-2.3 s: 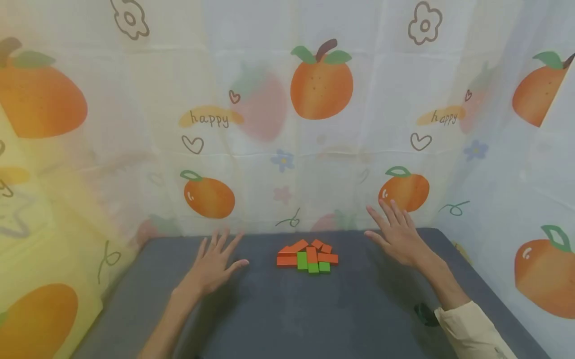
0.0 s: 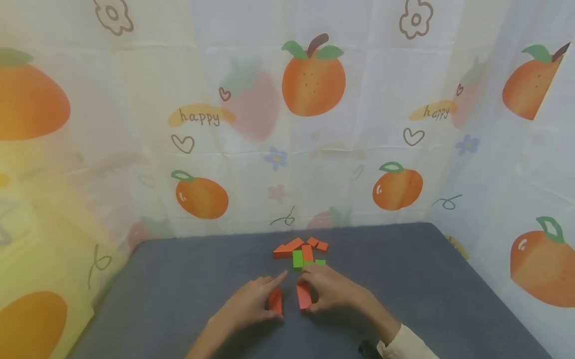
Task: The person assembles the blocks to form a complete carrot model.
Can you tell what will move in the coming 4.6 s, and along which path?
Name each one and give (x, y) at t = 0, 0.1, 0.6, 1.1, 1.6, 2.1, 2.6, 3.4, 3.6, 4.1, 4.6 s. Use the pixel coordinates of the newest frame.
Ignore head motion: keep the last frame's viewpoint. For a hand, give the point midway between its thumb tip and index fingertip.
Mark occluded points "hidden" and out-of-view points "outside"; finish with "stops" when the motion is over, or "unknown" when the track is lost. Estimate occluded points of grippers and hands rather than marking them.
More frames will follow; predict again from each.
orange rectangular block: (304, 295) (297, 298) (290, 303) stops
orange rectangular block: (307, 253) (307, 253) (307, 253) (307, 253) (307, 253) (307, 253) (307, 253) (333, 258) (329, 267) (315, 292) (308, 301)
small green square block: (321, 262) (321, 262) (321, 262) (321, 262) (321, 262) (321, 262) (326, 266) (337, 273) stops
left hand: (281, 294) (283, 295) (285, 295) (285, 297) (286, 295) (285, 293) (281, 314) (281, 317) (282, 318) (285, 320) (287, 319)
right hand: (297, 297) (290, 300) (283, 303) (281, 302) (280, 300) (282, 290) (306, 256) (330, 257) (331, 253) (304, 291) (291, 302)

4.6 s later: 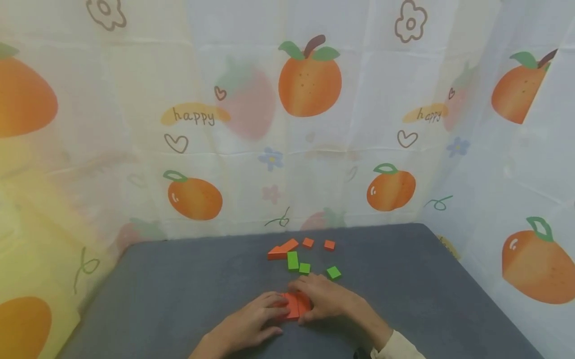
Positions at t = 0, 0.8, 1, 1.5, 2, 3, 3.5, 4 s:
small orange square block: (329, 245) (329, 245) (329, 245) (329, 245) (326, 245) (343, 259) (329, 269) (293, 321)
right hand: (286, 304) (286, 303) (285, 304) (290, 285) (322, 246) (338, 259) (325, 271) (286, 317)

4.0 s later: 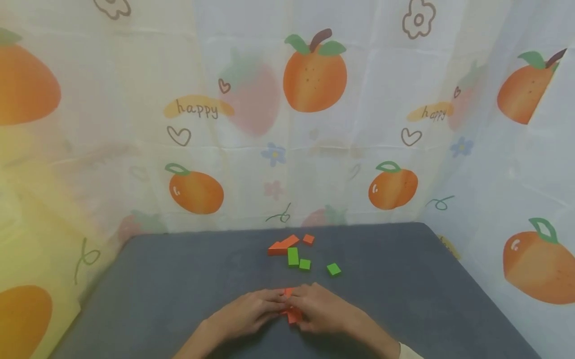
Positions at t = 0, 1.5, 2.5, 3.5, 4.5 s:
small orange square block: (308, 239) (308, 239) (316, 243) (333, 251) (301, 320)
right hand: (286, 312) (283, 298) (311, 246) (328, 255) (296, 323)

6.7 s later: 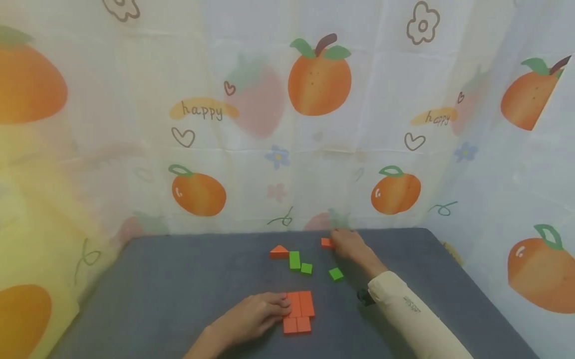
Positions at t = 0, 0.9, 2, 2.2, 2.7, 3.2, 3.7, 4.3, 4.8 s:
orange rectangular block: (328, 242) (333, 252) (297, 344) (296, 340) stops
orange triangular block: (279, 251) (279, 251) (279, 251) (279, 251) (279, 251) (279, 251) (277, 251) (293, 242) (308, 278)
right hand: (330, 244) (335, 258) (296, 358) (296, 356) (294, 358) (290, 279) (275, 256) (289, 242) (303, 282)

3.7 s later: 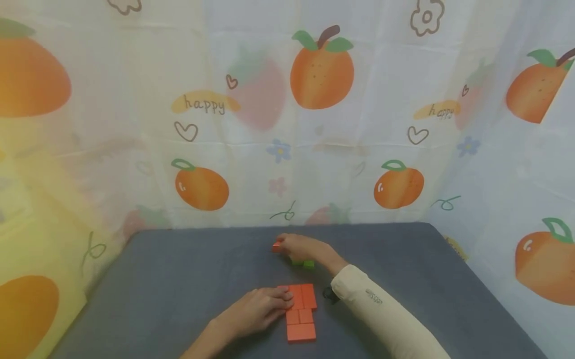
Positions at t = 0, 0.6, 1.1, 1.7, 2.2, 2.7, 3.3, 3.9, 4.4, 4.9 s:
orange triangular block: (279, 245) (296, 237) (310, 272) (303, 343) (300, 344) (296, 341) (302, 344) stops
green rectangular block: (296, 259) (296, 259) (296, 259) (296, 259) (296, 259) (296, 259) (297, 254) (299, 250) (292, 277) (294, 278)
right hand: (277, 251) (291, 237) (305, 276) (298, 346) (292, 351) (286, 338) (296, 248) (302, 253) (294, 277) (296, 277)

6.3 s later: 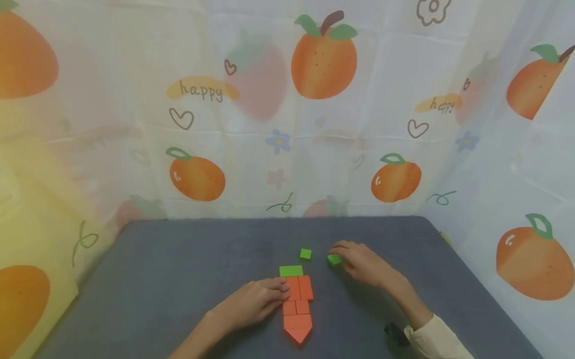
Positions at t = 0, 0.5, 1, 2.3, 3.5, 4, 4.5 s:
small green square block: (333, 259) (335, 260) (335, 263) (244, 275) stops
right hand: (329, 259) (329, 259) (329, 262) (301, 248) (301, 263) (302, 264) (305, 288)

